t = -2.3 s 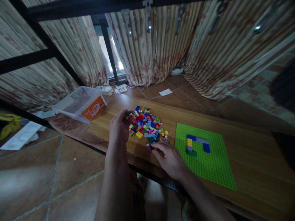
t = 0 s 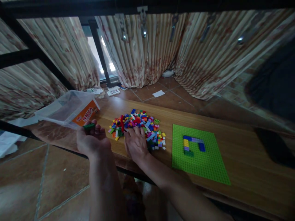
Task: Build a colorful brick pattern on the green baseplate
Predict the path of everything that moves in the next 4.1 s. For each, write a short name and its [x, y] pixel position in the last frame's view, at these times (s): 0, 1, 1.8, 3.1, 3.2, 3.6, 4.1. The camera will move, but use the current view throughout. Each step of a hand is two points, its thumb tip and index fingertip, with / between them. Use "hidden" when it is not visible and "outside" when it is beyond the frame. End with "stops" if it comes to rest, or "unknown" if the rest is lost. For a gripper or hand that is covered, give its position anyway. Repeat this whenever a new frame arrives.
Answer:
dark green brick: [89, 127] [95, 125] [181, 142] hidden hidden hidden [208, 147]
yellow rectangular brick: hidden [128, 134] [201, 156] [196, 153] [196, 153] [200, 154] hidden
left hand: [85, 127]/[89, 123] [88, 122]/[95, 121] [191, 147]/[193, 147] [192, 151]/[189, 151] [191, 151]/[188, 150] [196, 148]/[190, 150] [205, 146]/[210, 144]
right hand: [126, 137]/[126, 137] [125, 139]/[126, 133] [204, 161]/[197, 151] [198, 154]/[193, 153] [197, 154]/[193, 153] [203, 154]/[201, 147] [214, 154]/[213, 147]

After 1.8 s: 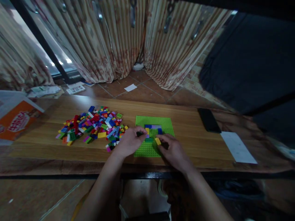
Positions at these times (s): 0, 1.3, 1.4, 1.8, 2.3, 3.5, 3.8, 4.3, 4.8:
dark green brick: [139, 133] hidden hidden hidden [159, 133] [165, 139] [161, 138] [161, 138] [164, 138]
left hand: [147, 136]/[149, 136] [152, 139]/[150, 139] [152, 139]/[149, 139] [153, 136]/[150, 138] [157, 133]/[160, 129] [144, 126]/[143, 124] [150, 132]/[145, 123] [157, 136]/[148, 123] [160, 137]/[150, 123]
right hand: [160, 145]/[155, 138] [157, 141]/[154, 140] [157, 141]/[153, 140] [159, 139]/[158, 133] [163, 137]/[162, 132] [165, 143]/[164, 136] [161, 143]/[159, 135] [164, 142]/[163, 135] [163, 143]/[162, 136]

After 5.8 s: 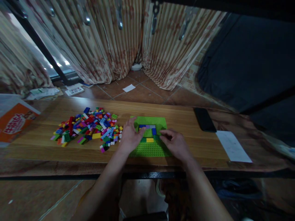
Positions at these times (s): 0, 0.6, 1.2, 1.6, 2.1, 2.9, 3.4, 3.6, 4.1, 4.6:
left hand: [144, 127]/[138, 118] [143, 132]/[144, 128] [149, 141]/[153, 139] [151, 141]/[155, 139] [152, 141]/[156, 139] [152, 142]/[155, 139] [152, 142]/[156, 139] [152, 142]/[156, 139] [135, 125]/[135, 119] unknown
right hand: [161, 137]/[158, 134] [156, 140]/[156, 137] [156, 140]/[155, 137] [156, 141]/[155, 138] [158, 139]/[156, 139] [158, 137]/[155, 141] [158, 137]/[154, 141] [159, 136]/[155, 138] [165, 126]/[163, 125] [166, 119]/[160, 115]

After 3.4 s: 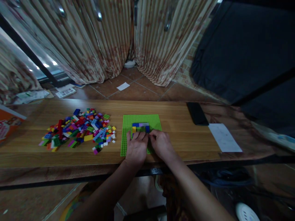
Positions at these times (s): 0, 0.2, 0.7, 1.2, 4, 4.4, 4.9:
long yellow brick: [88, 138] [88, 138] [88, 138] [88, 138] [88, 138] [88, 141] [88, 129]
left hand: [146, 141]/[149, 138] [145, 141]/[149, 137] [126, 125]/[127, 119] unknown
right hand: [152, 136]/[148, 139] [152, 134]/[149, 137] [157, 124]/[155, 123] [158, 117]/[152, 113] [101, 137]/[101, 133] [88, 142]/[84, 142] [85, 132]/[86, 130]

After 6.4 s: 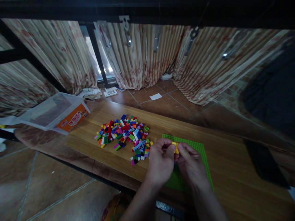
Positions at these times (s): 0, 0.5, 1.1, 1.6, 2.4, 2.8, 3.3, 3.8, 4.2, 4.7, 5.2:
long yellow brick: [175, 144] [147, 136] hidden hidden [128, 147] stops
small yellow brick: [177, 150] [156, 143] hidden hidden hidden hidden hidden hidden hidden hidden hidden
lime green brick: [146, 129] [146, 129] [146, 129] [146, 130] [190, 150] [191, 151] [192, 152] [186, 154] [185, 154] [167, 149] [152, 147]
left hand: [176, 144]/[176, 146] [146, 139]/[149, 136] [128, 141]/[132, 138] [132, 138]/[134, 137] [173, 158]/[173, 146] [173, 157]/[173, 146] [174, 156]/[174, 147] [177, 156]/[180, 152] [179, 158]/[180, 153] [141, 133]/[143, 129] [126, 129]/[126, 124]
right hand: [178, 145]/[176, 148] [156, 146]/[156, 143] [146, 134]/[143, 133] [148, 131]/[146, 130] [194, 153]/[187, 149] [192, 154]/[185, 152] [194, 155]/[191, 150] [190, 157]/[184, 151] [188, 157]/[183, 152] [169, 151]/[167, 148] [154, 150]/[152, 147]

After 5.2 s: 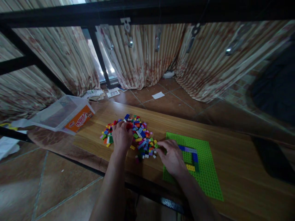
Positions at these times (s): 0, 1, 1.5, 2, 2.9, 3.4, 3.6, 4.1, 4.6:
red brick: [130, 126] [202, 146] [192, 152] [191, 152] stops
left hand: [130, 128]/[130, 124] [181, 147]/[182, 149] [187, 157]/[187, 155] [189, 158]/[188, 155] [189, 159]/[187, 155] [190, 161]/[185, 156] [191, 163]/[187, 159] [189, 160]/[184, 154] [147, 132]/[147, 130]
right hand: [158, 148]/[156, 146] [200, 149]/[198, 146] [192, 154]/[189, 150] [194, 155]/[191, 152] [198, 151]/[196, 149] [193, 152]/[194, 151] [193, 152]/[193, 151] [196, 150]/[195, 150] [202, 146]/[201, 149]

